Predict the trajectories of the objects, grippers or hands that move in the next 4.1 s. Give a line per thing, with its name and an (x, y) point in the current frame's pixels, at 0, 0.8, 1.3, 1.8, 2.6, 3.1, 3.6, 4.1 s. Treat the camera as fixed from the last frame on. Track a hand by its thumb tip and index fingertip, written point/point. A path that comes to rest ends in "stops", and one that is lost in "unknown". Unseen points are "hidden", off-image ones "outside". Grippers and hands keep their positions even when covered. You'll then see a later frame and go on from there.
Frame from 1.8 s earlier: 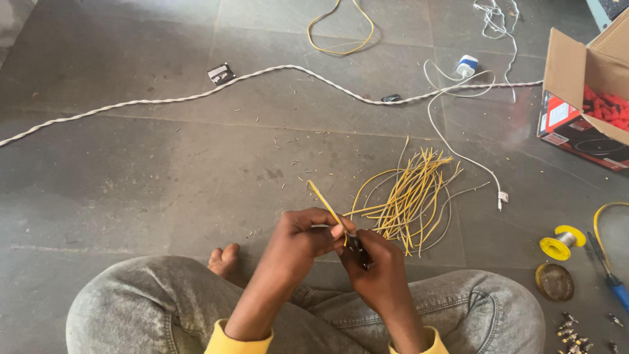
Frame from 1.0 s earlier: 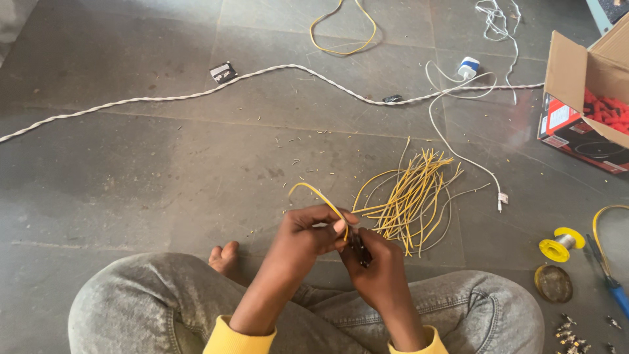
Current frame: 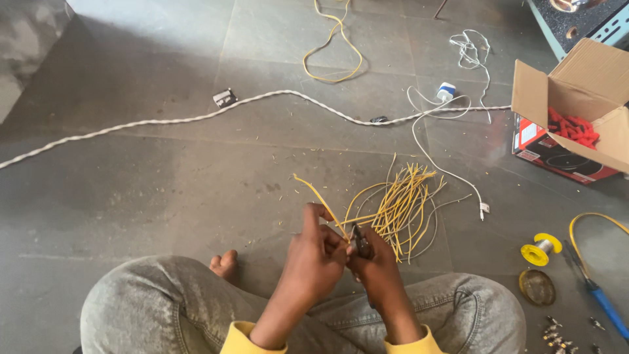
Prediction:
wire cutters with red and blue handles: (363, 250) (385, 249) (374, 256) (377, 260) (359, 259) stops
small bunch of yellow and grey wire pieces: (324, 204) (334, 239) (348, 232) (348, 231) (343, 250) stops
left hand: (345, 247)/(326, 219) (336, 230)/(337, 228) (340, 223)/(338, 206) (335, 234)/(343, 225) (334, 249)/(333, 237) (331, 244)/(330, 231) stops
right hand: (346, 254)/(350, 245) (361, 231)/(358, 230) (359, 239)/(356, 245) (359, 247)/(360, 240) (337, 253)/(342, 242) (342, 254)/(345, 246) (336, 253)/(348, 253) (336, 250)/(347, 252)

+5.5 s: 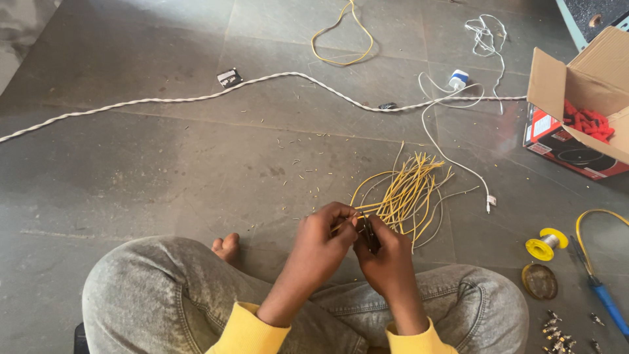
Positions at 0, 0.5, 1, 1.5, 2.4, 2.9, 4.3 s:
wire cutters with red and blue handles: (371, 241) (369, 243) (361, 256) (345, 271) (334, 247) (329, 235) (329, 235)
round tin of soldering flux: (540, 281) (540, 281) (540, 281) (540, 281) (540, 281) (540, 281) (446, 153)
small bunch of yellow and grey wire pieces: (344, 222) (346, 226) (338, 211) (321, 231) (314, 218) hidden (368, 180)
left hand: (353, 224)/(354, 220) (366, 240)/(343, 224) (359, 220)/(346, 214) (310, 189)/(322, 182) (317, 213)/(313, 213) (320, 215)/(315, 211) (389, 161)/(392, 160)
right hand: (357, 234)/(361, 220) (358, 242)/(354, 231) (347, 236)/(345, 228) (331, 254)/(327, 258) (343, 244)/(340, 232) (472, 209)/(470, 209) (418, 171)/(465, 144)

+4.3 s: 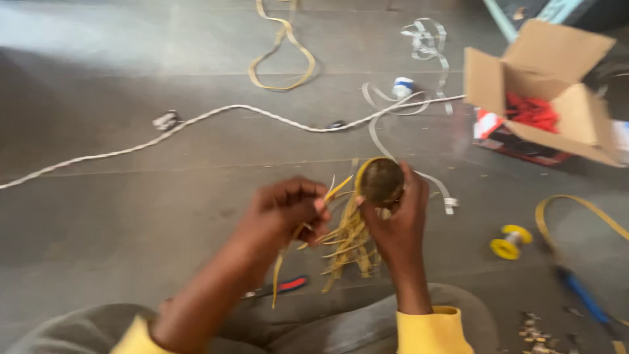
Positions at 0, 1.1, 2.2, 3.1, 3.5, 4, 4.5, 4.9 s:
round tin of soldering flux: (380, 181) (307, 219) (451, 180) (357, 194) (318, 205) (317, 209) stops
small bunch of yellow and grey wire pieces: (300, 228) (294, 224) (314, 194) (295, 201) (281, 231) (281, 224) stops
left hand: (318, 204)/(324, 199) (293, 213)/(290, 219) (316, 193)/(312, 191) (319, 189)/(316, 192) (295, 214)/(288, 225) (300, 208)/(301, 214) (302, 207)/(302, 215) (305, 207)/(304, 211)
right hand: (362, 198)/(403, 162) (304, 237)/(323, 195) (423, 186)/(479, 171) (340, 208)/(376, 171) (313, 223)/(332, 181) (315, 229)/(327, 186) (314, 230)/(324, 190) (314, 230)/(324, 191)

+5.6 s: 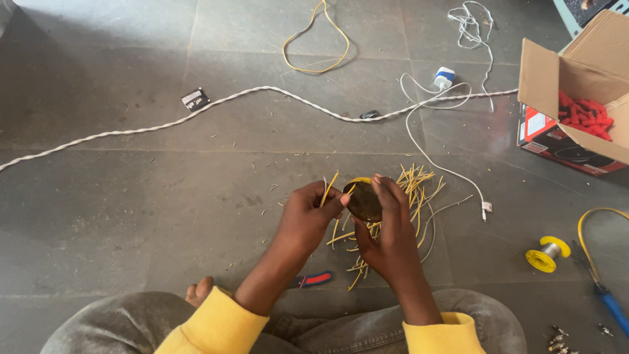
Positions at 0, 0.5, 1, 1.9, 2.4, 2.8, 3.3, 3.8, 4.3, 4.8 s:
round tin of soldering flux: (364, 200) (373, 196) (516, 197) (426, 185) (380, 194) (380, 197) (379, 198) (376, 202) (386, 198) (517, 195)
small bunch of yellow and grey wire pieces: (323, 205) (325, 203) (379, 170) (364, 191) (339, 216) (344, 212) (336, 233) (335, 223) (334, 223) (344, 221)
left hand: (347, 198)/(343, 205) (347, 199)/(343, 207) (395, 181)/(378, 173) (383, 181)/(375, 192) (356, 192)/(348, 205) (360, 190)/(352, 202) (360, 200)/(359, 204) (356, 194)/(355, 199) (358, 196)/(355, 200) (365, 180)/(352, 188)
right hand: (355, 217)/(375, 179) (363, 212)/(390, 175) (482, 199)/(553, 189) (407, 197)/(455, 166) (367, 208)/(399, 172) (367, 214)/(395, 176) (368, 215)/(395, 178) (363, 217)/(388, 182) (373, 213)/(405, 176) (477, 195)/(553, 190)

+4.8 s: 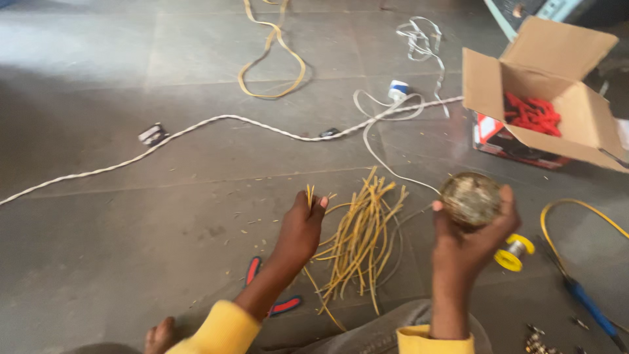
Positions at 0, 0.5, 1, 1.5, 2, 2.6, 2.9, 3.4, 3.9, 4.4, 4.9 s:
round tin of soldering flux: (471, 200) (453, 191) (377, 201) (323, 226) (327, 227) (328, 231) (366, 211) (444, 187) (452, 185) (357, 206) (344, 218)
small bunch of yellow and grey wire pieces: (309, 241) (342, 201) (301, 232) (280, 251) (277, 254) (280, 250) (283, 253) (335, 217) (339, 204) (292, 255) (293, 255)
left hand: (326, 198)/(316, 206) (355, 196)/(347, 196) (327, 205)/(325, 201) (301, 219)/(297, 216) (302, 224)/(300, 221) (312, 221)/(311, 224) (313, 224)/(312, 231) (360, 191)/(350, 192) (362, 193)/(347, 196) (318, 230)/(314, 238) (320, 227)/(314, 235)
right hand: (434, 203)/(504, 191) (421, 198)/(482, 176) (357, 218)/(399, 183) (316, 245)/(333, 205) (322, 244)/(335, 207) (321, 248)/(334, 211) (350, 226)/(385, 192) (415, 198)/(477, 174) (425, 195)/(480, 170) (339, 225)/(379, 185) (329, 234)/(357, 193)

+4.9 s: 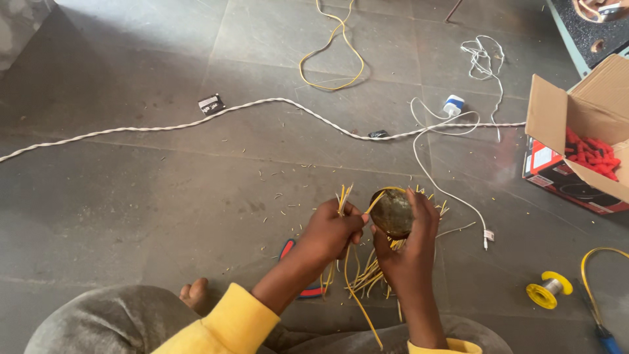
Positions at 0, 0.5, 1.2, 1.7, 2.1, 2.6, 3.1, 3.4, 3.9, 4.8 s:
round tin of soldering flux: (392, 212) (394, 211) (408, 216) (507, 213) (503, 210) (494, 206) (418, 210) (390, 217) (382, 221) (379, 221)
small bunch of yellow and grey wire pieces: (336, 238) (341, 236) (345, 239) (343, 209) (370, 192) (386, 198) (358, 211) (332, 230) stops
left hand: (367, 217)/(359, 224) (369, 217)/(361, 219) (371, 224)/(363, 227) (344, 209)/(342, 187) (395, 194)/(378, 182) (407, 188)/(400, 189) (394, 199)/(385, 198) (365, 208)/(357, 205) (366, 208)/(360, 214) (350, 217)/(352, 216)
right hand: (374, 226)/(411, 191) (377, 227)/(414, 190) (390, 227)/(429, 194) (469, 218)/(540, 205) (470, 215)/(534, 203) (464, 211)/(522, 194) (402, 222)/(442, 189) (376, 233)/(410, 194) (369, 237)/(397, 200) (366, 238)/(393, 201)

